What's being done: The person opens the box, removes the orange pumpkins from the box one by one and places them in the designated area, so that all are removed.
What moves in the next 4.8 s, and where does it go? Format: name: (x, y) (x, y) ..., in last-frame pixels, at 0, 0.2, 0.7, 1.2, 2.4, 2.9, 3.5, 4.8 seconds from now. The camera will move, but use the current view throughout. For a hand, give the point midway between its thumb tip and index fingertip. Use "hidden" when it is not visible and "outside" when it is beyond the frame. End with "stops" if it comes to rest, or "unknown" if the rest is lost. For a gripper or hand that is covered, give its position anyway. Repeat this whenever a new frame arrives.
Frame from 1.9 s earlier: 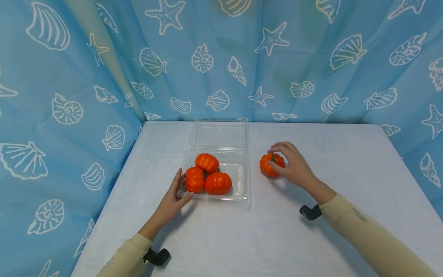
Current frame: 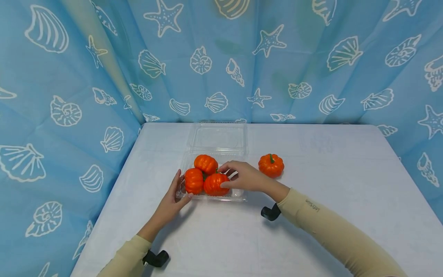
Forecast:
small orange pumpkin: (217, 185) (217, 185) (224, 177) (223, 181) (225, 179) (234, 170) (242, 164) (275, 156)
right hand: (223, 178) (222, 180) (228, 175) (226, 178) (230, 179) (240, 172) (249, 167) (282, 160)

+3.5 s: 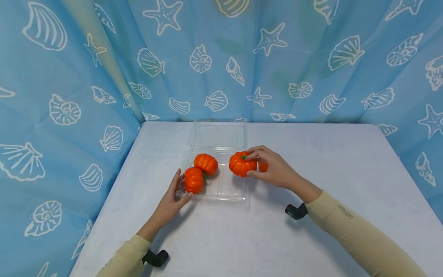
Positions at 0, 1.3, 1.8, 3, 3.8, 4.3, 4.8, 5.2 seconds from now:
small orange pumpkin: (242, 164) (276, 155) (292, 157) (294, 165) stops
right hand: (249, 167) (282, 159) (297, 161) (297, 168) (298, 167) (299, 165) (289, 159) (274, 156)

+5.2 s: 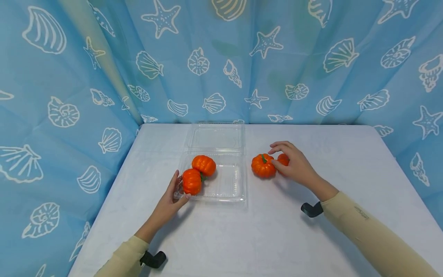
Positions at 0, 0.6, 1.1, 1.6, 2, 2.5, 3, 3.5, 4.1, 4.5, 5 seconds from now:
small orange pumpkin: (204, 165) (204, 165) (204, 165) (204, 165) (204, 165) (204, 165) (210, 166) (222, 176) stops
right hand: (272, 157) (247, 155) (231, 153) (218, 151) (208, 161) (204, 167) (212, 166) (224, 172) (225, 176) stops

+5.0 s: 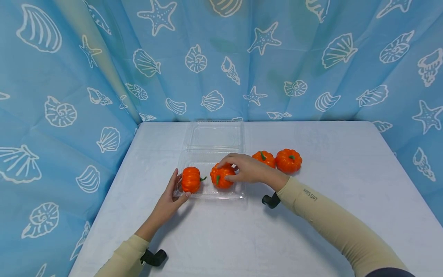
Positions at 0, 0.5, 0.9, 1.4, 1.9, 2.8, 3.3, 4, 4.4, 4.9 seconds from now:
small orange pumpkin: (222, 176) (225, 174) (230, 172) (239, 174) (259, 174) (265, 178) stops
right hand: (225, 173) (228, 171) (234, 168) (247, 169) (266, 171) (272, 176) (274, 175) (275, 174) (268, 168) (245, 163)

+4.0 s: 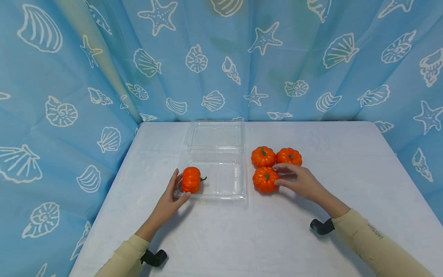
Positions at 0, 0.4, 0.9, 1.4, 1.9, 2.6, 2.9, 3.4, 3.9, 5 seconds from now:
small orange pumpkin: (191, 179) (191, 179) (191, 179) (191, 179) (191, 179) (191, 179) (194, 178) (212, 170) (207, 171) (208, 177)
right hand: (275, 174) (269, 168) (245, 164) (221, 160) (207, 165) (197, 173) (201, 172) (215, 166) (210, 167) (212, 171)

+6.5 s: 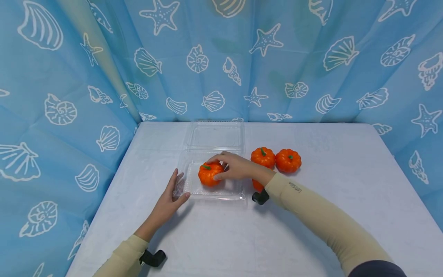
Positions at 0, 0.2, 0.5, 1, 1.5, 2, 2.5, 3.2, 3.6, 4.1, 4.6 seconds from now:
small orange pumpkin: (211, 174) (213, 173) (217, 172) (223, 171) (229, 170) (239, 168) (257, 164) (285, 169) (295, 179) (292, 179) (291, 179)
right hand: (214, 170) (216, 170) (219, 170) (226, 168) (234, 166) (244, 165) (261, 161) (288, 166) (297, 175) stops

